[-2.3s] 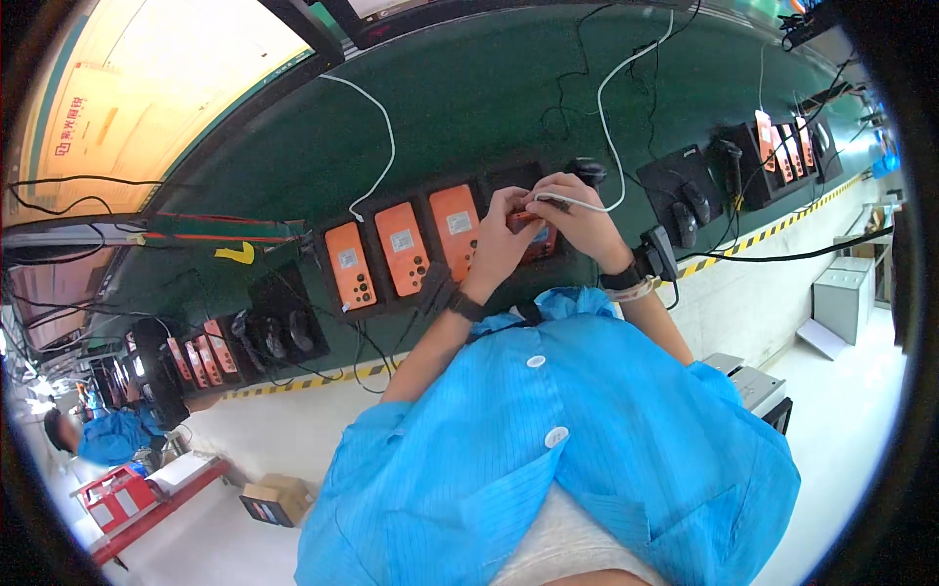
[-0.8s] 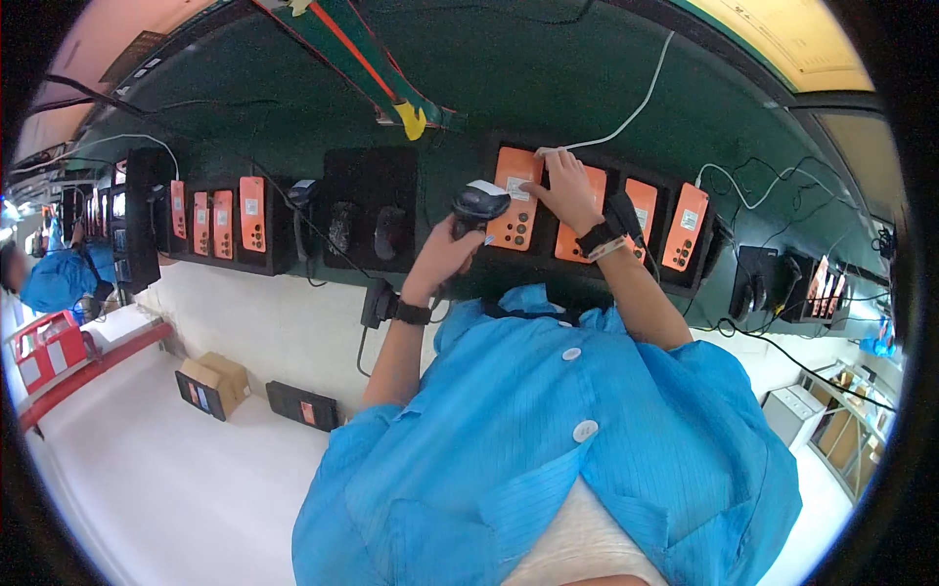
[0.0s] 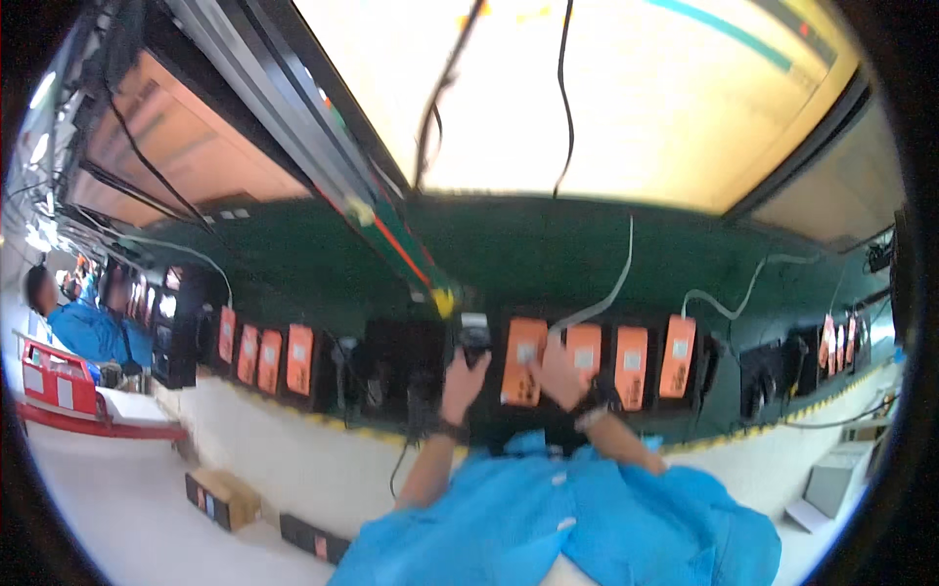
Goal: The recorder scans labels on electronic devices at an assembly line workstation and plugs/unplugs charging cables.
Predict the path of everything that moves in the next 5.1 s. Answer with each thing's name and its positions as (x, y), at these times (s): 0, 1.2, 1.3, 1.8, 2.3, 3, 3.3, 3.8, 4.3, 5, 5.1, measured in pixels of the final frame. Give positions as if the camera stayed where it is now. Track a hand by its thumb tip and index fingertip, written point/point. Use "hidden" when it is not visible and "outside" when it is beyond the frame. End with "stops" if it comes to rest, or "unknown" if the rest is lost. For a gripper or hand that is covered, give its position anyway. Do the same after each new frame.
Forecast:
orange smartphone: (524, 362) (526, 383) (525, 383) (523, 381) (561, 349) stops
white charging cable: (619, 286) (636, 302) (631, 301) (636, 299) (594, 252) stops
left hand: (487, 354)/(467, 348) (534, 383)/(531, 372) (534, 385)/(532, 373) (534, 380)/(529, 371) (515, 304)/(501, 286) (739, 476)/(735, 481) (792, 440)/(790, 448) (833, 379)/(834, 385) (849, 338)/(846, 337) (827, 342)/(826, 315) (827, 344)/(825, 315)
right hand: (525, 363)/(545, 338) (542, 362)/(540, 354) (533, 366)/(531, 359) (530, 371)/(533, 364) (611, 445)/(615, 431) (706, 487)/(702, 480) (767, 460)/(765, 451) (839, 387)/(838, 384) (843, 313)/(840, 315) (851, 314)/(851, 314) (851, 320)/(852, 321)

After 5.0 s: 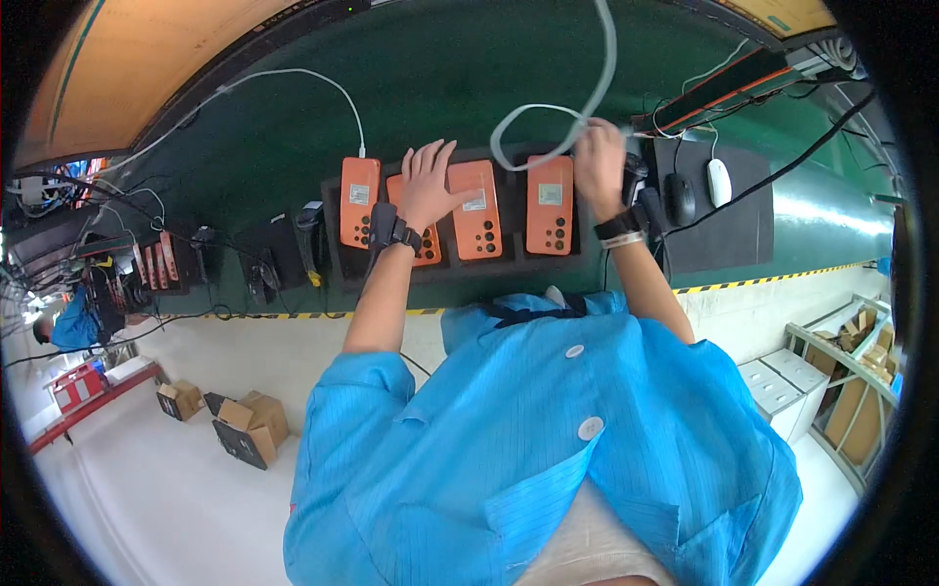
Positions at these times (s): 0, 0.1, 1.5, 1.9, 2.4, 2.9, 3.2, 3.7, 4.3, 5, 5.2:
orange smartphone: (475, 209) (475, 209) (475, 209) (475, 209) (490, 215) (480, 227) (471, 234) (486, 196) (492, 185) stops
orange smartphone: (358, 202) (358, 202) (358, 202) (358, 202) (358, 202) (358, 202) (358, 202) (362, 195) (356, 215) (349, 230) (349, 230)
white charging cable: (565, 144) (629, 137) (698, 85) (684, 79) (592, 153) (561, 183) (567, 213) (581, 74) (632, 48) stops
white charging cable: (271, 72) (271, 72) (271, 72) (271, 72) (271, 72) (271, 72) (271, 72) (271, 72) (291, 74) (268, 133) (254, 128)
black barcode scanner: (634, 176) (630, 177) (568, 195) (603, 174) stops
black and yellow barcode scanner: (310, 237) (310, 237) (310, 237) (310, 237) (310, 237) (310, 237) (310, 237) (310, 237) (310, 237) (319, 219) (326, 215)
left hand: (478, 194)/(452, 142) (478, 197)/(452, 143) (483, 187)/(454, 145) (483, 223)/(455, 197) (484, 208)/(481, 193) (486, 224)/(485, 207) (484, 228)/(481, 207) (385, 210)/(361, 201) (392, 234)/(345, 210) (337, 215)/(308, 211) (341, 217)/(318, 216)
right hand: (580, 132)/(587, 132) (609, 146)/(623, 149) (554, 225)/(578, 213) (601, 186)/(626, 169) (558, 181)/(553, 170) (496, 212)/(490, 203) (492, 219)/(491, 208) (483, 158)/(480, 138) (371, 182)/(381, 177) (460, 173)/(461, 162) (432, 192)/(443, 165)

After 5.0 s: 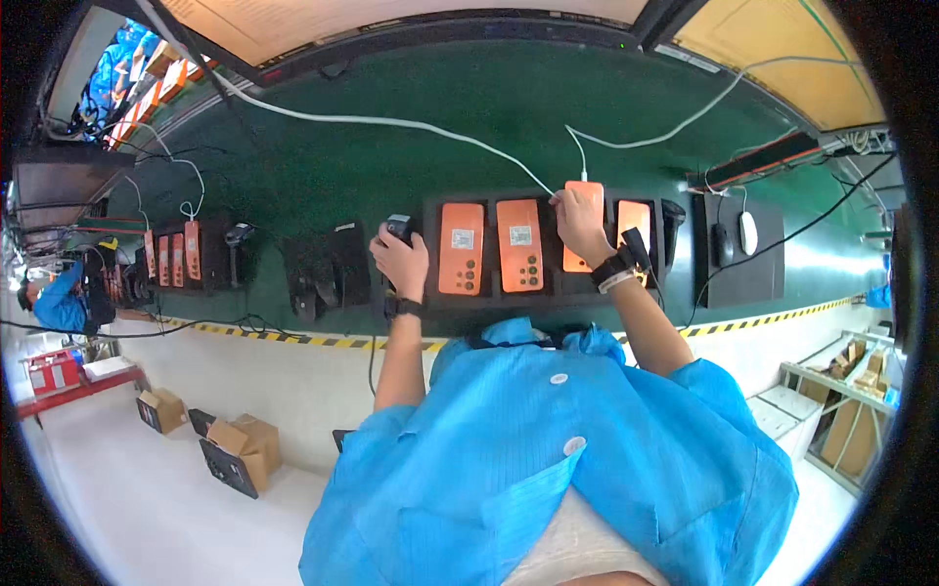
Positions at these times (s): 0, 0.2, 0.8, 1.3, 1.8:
white charging cable: (403, 123) (401, 113) (399, 126) (381, 114) (375, 117)
black and yellow barcode scanner: (398, 234) (395, 233) (457, 260) (507, 249) (505, 244)
left hand: (414, 234)/(382, 225) (411, 238)/(380, 234) (476, 275)/(471, 275) (521, 261)/(511, 275) (521, 255)/(514, 267)
right hand: (555, 208)/(556, 198) (528, 222)/(544, 197) (527, 231)/(541, 200) (540, 214)/(540, 201) (541, 213)/(540, 199)

